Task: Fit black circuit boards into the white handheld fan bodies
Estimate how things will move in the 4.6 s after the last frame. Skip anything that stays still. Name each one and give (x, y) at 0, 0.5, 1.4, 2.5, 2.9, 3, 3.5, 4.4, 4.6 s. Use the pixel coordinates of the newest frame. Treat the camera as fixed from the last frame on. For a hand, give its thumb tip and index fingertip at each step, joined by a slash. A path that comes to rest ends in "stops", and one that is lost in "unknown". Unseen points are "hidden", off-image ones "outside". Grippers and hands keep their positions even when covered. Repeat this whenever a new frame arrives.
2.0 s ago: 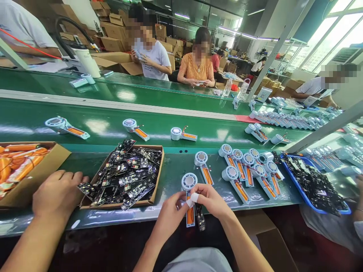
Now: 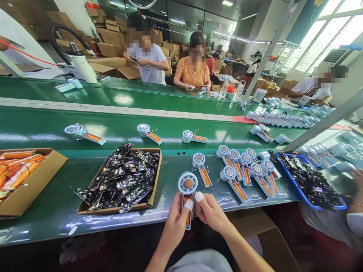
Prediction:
white fan body with orange battery: (188, 196) (188, 194) (184, 185) (181, 176) stops
black circuit board: (199, 208) (200, 201) (186, 201) (175, 187) stops
white fan body with orange battery: (201, 167) (201, 167) (201, 167) (202, 168) (199, 167) (200, 170) (199, 185) stops
black circuit board: hidden hidden hidden (135, 165) (200, 187) (202, 188) (181, 204) (190, 196) (190, 196)
left hand: (190, 199)/(191, 193) (187, 194)/(190, 190) (185, 191)/(187, 189) (144, 165)/(138, 161) (201, 197)/(197, 192) (204, 196)/(197, 185) (186, 202)/(187, 200) (187, 201)/(194, 197) (187, 200)/(195, 200)
right hand: (195, 191)/(199, 212) (197, 203)/(195, 190) (191, 207)/(185, 186) (212, 175)/(207, 169) (203, 172)/(197, 175) (205, 173)/(199, 173) (201, 193)/(193, 192) (197, 193)/(193, 195) (196, 194)/(190, 194)

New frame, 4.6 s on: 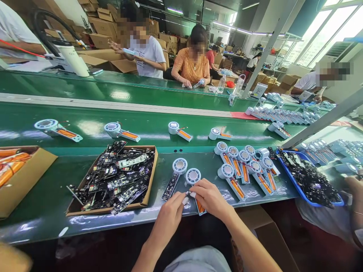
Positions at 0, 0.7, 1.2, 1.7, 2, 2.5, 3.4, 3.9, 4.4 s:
black circuit board: (187, 195) (177, 200) (183, 195) (183, 196) (184, 197) (179, 198) (178, 198) (178, 201) (176, 205)
left hand: (184, 199)/(192, 199) (181, 201)/(181, 196) (179, 200)/(186, 195) (185, 196)/(185, 194) (184, 201)/(185, 194) (184, 199)/(186, 194) (175, 205)/(190, 196) (181, 201)/(184, 194) (180, 203)/(185, 195)

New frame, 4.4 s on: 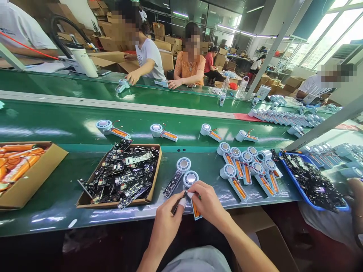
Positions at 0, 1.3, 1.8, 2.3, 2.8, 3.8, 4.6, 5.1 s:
white fan body with orange battery: (180, 173) (180, 173) (180, 173) (180, 173) (180, 173) (180, 173) (180, 172) (183, 162)
black circuit board: (173, 184) (173, 184) (173, 184) (173, 184) (173, 184) (173, 184) (178, 176) (186, 168)
white fan body with orange battery: (193, 190) (194, 190) (192, 191) (190, 189) (190, 189) (193, 185) (202, 173) (194, 158)
black circuit board: (178, 203) (177, 203) (206, 212) (202, 209) (197, 209) (204, 198) (206, 181) (195, 163)
left hand: (182, 202)/(187, 194) (184, 198)/(191, 193) (194, 198)/(194, 192) (191, 193)/(192, 187) (189, 193)/(189, 186) (189, 189)/(191, 182) (177, 181)/(180, 177) (172, 176)/(181, 178)
right hand: (193, 194)/(186, 196) (191, 192)/(185, 194) (194, 194)/(194, 194) (197, 198)/(199, 190) (197, 213)/(202, 213) (200, 202)/(196, 187) (206, 193)/(199, 178) (189, 177)/(190, 173)

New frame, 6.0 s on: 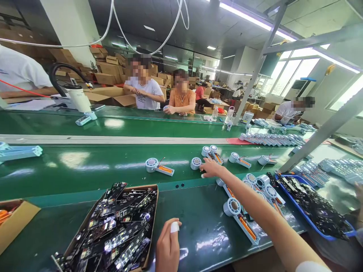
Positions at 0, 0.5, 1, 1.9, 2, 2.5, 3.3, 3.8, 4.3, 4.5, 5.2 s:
white fan body with orange battery: (158, 166) (159, 173) (195, 225) (196, 249) (196, 251) (194, 254) (194, 252) (196, 257) (193, 255) (198, 261) (191, 260)
white fan body with orange battery: (199, 165) (168, 163) (203, 204) (205, 213) stops
black circuit board: hidden hidden hidden hidden (180, 255) (168, 261) (178, 260) (180, 258) (173, 256) (173, 259) (176, 255)
left hand: (174, 226)/(180, 225) (174, 224)/(181, 226) (153, 194)/(155, 199) unknown
right hand: (201, 169)/(201, 164) (160, 172)/(163, 166) (194, 219)/(196, 209) (194, 234)/(187, 237) (194, 240)/(186, 243) (189, 258)/(180, 258) (187, 253)/(184, 261) (189, 250)/(181, 256) (201, 249)/(198, 250) (197, 242)/(190, 243) (185, 259)/(176, 261)

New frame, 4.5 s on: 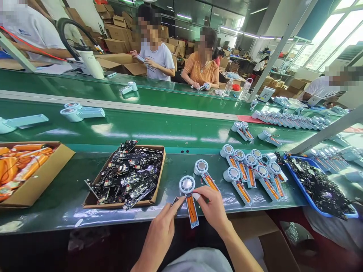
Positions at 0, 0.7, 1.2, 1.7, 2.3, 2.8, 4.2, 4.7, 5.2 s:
white fan body with orange battery: (189, 196) (187, 196) (187, 196) (186, 195) (187, 199) (188, 199) (186, 198) (188, 202) (182, 195)
black circuit board: (175, 202) (176, 198) (176, 201) (179, 201) (173, 203) (176, 207) (177, 203) (204, 217) (200, 190)
left hand: (171, 212)/(185, 197) (178, 201)/(181, 207) (175, 205)/(178, 198) (175, 210)/(180, 200) (171, 207)/(177, 196) (165, 220)/(185, 205) (175, 209)/(182, 201) (197, 206)/(195, 200) (183, 194)/(180, 191)
right hand: (195, 194)/(190, 193) (184, 203)/(177, 202) (184, 198)/(181, 201) (183, 199)/(183, 204) (193, 195)/(190, 191) (186, 197)/(186, 192) (184, 198)/(178, 199) (191, 208)/(193, 205) (199, 194)/(197, 194)

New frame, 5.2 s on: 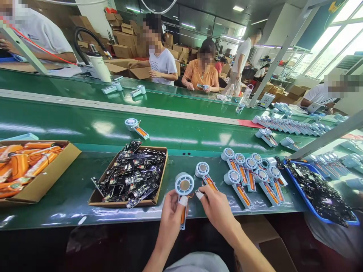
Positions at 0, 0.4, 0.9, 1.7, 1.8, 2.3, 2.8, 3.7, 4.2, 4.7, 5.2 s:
white fan body with orange battery: (183, 196) (184, 196) (189, 196) (185, 198) (184, 199) (186, 191) (185, 190) (187, 189) (185, 193) (185, 192) (188, 194)
black circuit board: (201, 192) (196, 212) (200, 216) (196, 209) (193, 208) (191, 200) (189, 207) (199, 202) (196, 210) (203, 204) (203, 214)
left hand: (185, 195)/(181, 192) (182, 196)/(181, 193) (190, 202)/(184, 192) (186, 197)/(185, 193) (186, 196)/(185, 193) (184, 195)/(181, 190) (186, 192)/(183, 190) (191, 192)/(185, 186) (187, 196)/(186, 189) (188, 190)/(183, 188) (193, 192)/(190, 192)
right hand: (200, 196)/(198, 196) (184, 218)/(194, 228) (195, 197)/(199, 221) (198, 218)/(196, 203) (199, 219)/(195, 203) (196, 212)/(195, 193) (194, 216)/(188, 191) (204, 218)/(199, 198) (207, 228)/(202, 207) (214, 216)/(209, 201) (212, 220)/(201, 216)

